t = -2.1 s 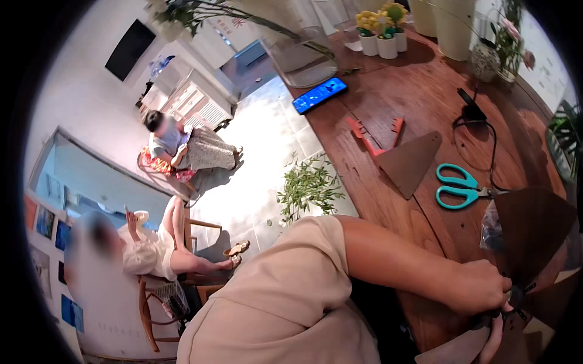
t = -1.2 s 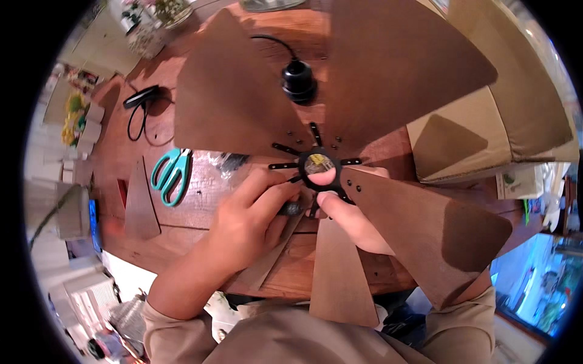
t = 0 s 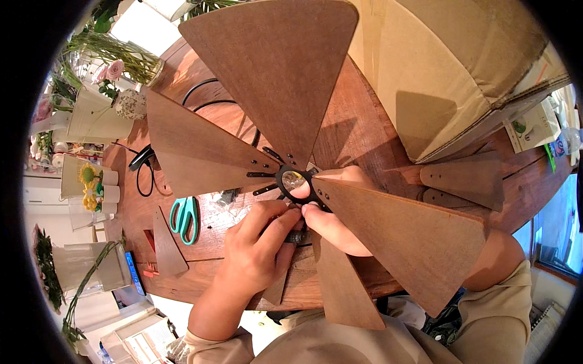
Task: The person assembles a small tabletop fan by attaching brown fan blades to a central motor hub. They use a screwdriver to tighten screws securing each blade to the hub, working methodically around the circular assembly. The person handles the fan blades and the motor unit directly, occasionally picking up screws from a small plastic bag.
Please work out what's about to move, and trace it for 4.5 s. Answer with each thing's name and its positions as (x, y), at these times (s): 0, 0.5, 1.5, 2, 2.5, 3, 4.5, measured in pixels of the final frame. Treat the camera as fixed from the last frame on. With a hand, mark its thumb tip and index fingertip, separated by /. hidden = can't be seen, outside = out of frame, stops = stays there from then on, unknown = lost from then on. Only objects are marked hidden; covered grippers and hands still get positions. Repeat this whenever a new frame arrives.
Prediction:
black-handled screwdriver: (295, 237) (263, 236) (283, 243) (274, 253) (252, 246) (264, 246) (227, 231)
left hand: (288, 236)/(296, 212) (268, 225)/(269, 217) (286, 240)/(286, 216) (285, 243)/(282, 210) (280, 246)/(274, 212) (288, 245)/(282, 211) (235, 231)/(235, 213)
right hand: (311, 209)/(313, 206) (308, 209)/(312, 210) (308, 208)/(313, 209) (308, 206)/(298, 201) (314, 198)/(319, 199) (291, 201)/(303, 200) (304, 212)/(317, 203)

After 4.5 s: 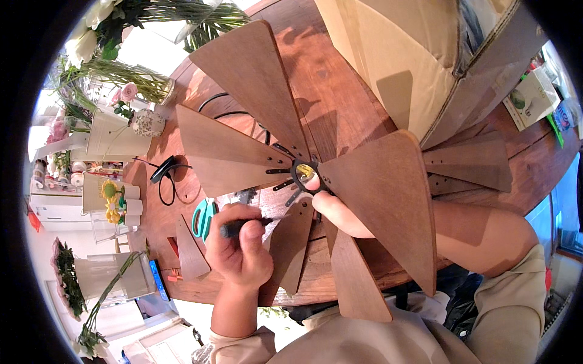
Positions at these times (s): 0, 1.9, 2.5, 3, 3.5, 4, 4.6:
fan hub with brown blades: (307, 176) (294, 171) (288, 174) (288, 169) (292, 169) (289, 171) (286, 167)
black-handled screwdriver: (242, 227) (267, 206) (266, 194) (266, 206) (264, 206) (261, 205) (250, 242)
left hand: (249, 225)/(250, 211) (271, 214)/(273, 200) (263, 201)/(261, 194) (268, 213)/(268, 204) (276, 207)/(271, 203) (271, 213)/(273, 205) (290, 247)/(250, 227)
right hand: (313, 206)/(325, 198) (304, 185)/(311, 188) (299, 181)/(304, 192) (295, 195)/(292, 195) (297, 193)/(296, 188) (296, 197)/(294, 185) (303, 188)/(286, 177)

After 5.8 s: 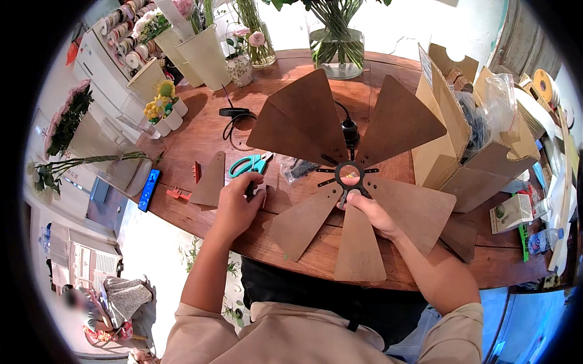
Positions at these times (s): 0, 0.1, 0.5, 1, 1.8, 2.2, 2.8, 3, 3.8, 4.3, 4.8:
fan hub with brown blades: (350, 175) (351, 174) (346, 174) (346, 175) (344, 174) (343, 174) (345, 175) (345, 175) (345, 175) (373, 162) (378, 150)
black-handled screwdriver: (251, 190) (256, 184) (275, 200) (316, 198) (311, 194) (316, 196) (314, 204) (286, 192) (310, 185) hidden hidden
left hand: (261, 190)/(257, 179) (267, 188)/(263, 177) (290, 203)/(286, 193) (321, 199)/(327, 191) (321, 200)/(324, 190) (323, 199)/(328, 190) (313, 201)/(325, 191) (306, 189)/(307, 179) (321, 190)/(318, 190) (343, 196)/(340, 183) (362, 180)/(359, 168)
right hand: (348, 195)/(341, 180) (349, 195)/(341, 180) (348, 194)/(341, 181) (344, 191)/(334, 179) (339, 193)/(335, 181) (337, 193)/(334, 180) (338, 192)/(335, 183) (341, 192)/(338, 184) (340, 191)/(336, 182) (359, 187)/(350, 177) (376, 173)/(369, 162)

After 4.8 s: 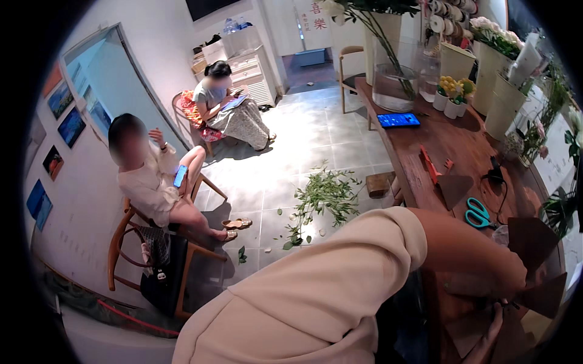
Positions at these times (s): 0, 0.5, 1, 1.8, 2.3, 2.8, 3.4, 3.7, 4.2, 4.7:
fan hub with brown blades: (510, 296) (513, 296) (499, 294) (503, 291) (496, 289) (495, 292) (496, 286) stops
left hand: (501, 299)/(505, 292) (502, 307)/(504, 295) (497, 279)/(504, 286) (498, 288)/(495, 279) (484, 279)/(482, 274) (480, 278)/(480, 276) (481, 282)/(481, 278) (484, 275)/(483, 269) (491, 278)/(489, 268) (489, 277)/(488, 267)
right hand: (495, 305)/(499, 295) (495, 305)/(499, 297) (489, 297)/(497, 286) (490, 298)/(498, 287) (484, 296)/(489, 284) (485, 299)/(488, 291) (484, 293)/(486, 287) (482, 291)/(488, 286) (488, 293)/(491, 285) (489, 293)/(489, 287)

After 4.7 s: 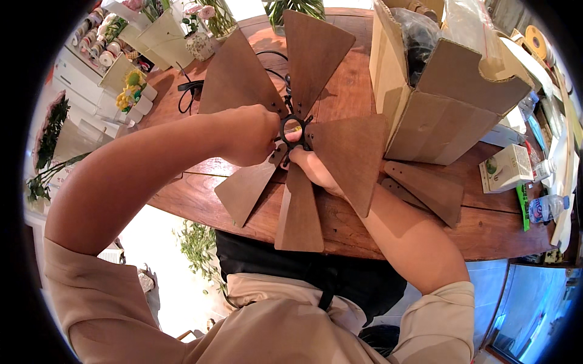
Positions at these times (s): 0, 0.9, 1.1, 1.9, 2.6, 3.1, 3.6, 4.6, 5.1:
left hand: (268, 147)/(258, 143) (274, 156)/(271, 155) (263, 152)/(263, 152) (262, 148)/(262, 143) (258, 157)/(254, 155) (256, 165)/(247, 165) (265, 163)/(270, 154) (261, 162)/(250, 161) (258, 167)/(252, 158)
right hand: (295, 147)/(288, 145) (291, 155)/(290, 141) (288, 153)/(285, 146) (291, 155)/(287, 148) (291, 154)/(283, 152) (295, 156)/(283, 149) (287, 158)/(279, 151) stops

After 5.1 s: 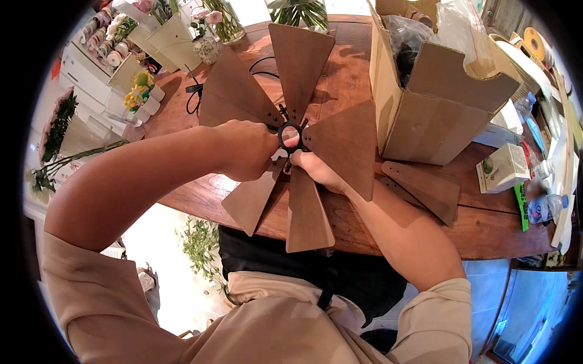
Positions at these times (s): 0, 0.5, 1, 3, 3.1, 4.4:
fan hub with brown blades: (290, 136) (292, 136) (288, 137) (319, 135) (317, 135) (294, 149)
black-handled screwdriver: hidden hidden (278, 156) (173, 155) (175, 161) (237, 208)
single brown fan blade: hidden hidden (178, 147) (180, 134) (184, 136) (229, 155)
left hand: (262, 165)/(256, 157) (269, 165)/(266, 165) (257, 176)/(250, 175) (184, 162)/(177, 148) (183, 168)/(176, 149) (245, 209)/(250, 179)
right hand: (291, 157)/(283, 146) (291, 156)/(284, 152) (289, 156)/(285, 151) (327, 159)/(306, 133) (326, 160)/(305, 134) (302, 142)/(284, 153)

